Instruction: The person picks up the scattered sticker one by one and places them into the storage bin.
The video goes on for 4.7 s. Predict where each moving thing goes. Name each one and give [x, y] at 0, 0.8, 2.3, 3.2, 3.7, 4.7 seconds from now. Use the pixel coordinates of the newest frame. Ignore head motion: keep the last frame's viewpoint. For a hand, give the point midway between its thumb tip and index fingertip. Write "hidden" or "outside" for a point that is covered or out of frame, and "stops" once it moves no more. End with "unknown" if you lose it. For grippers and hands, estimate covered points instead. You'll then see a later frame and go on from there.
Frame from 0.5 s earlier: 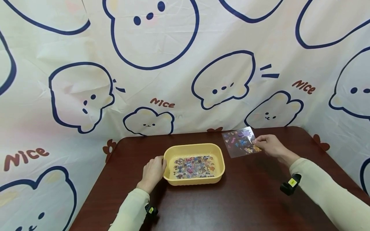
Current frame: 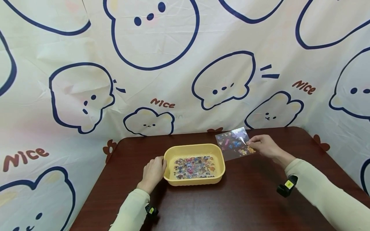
clear sheet of colorful stickers: [235, 143] [226, 147] [210, 154] [205, 157] [205, 162] [198, 166]
right hand: [243, 145] [235, 148] [217, 153] [213, 156] [210, 159] [208, 163]

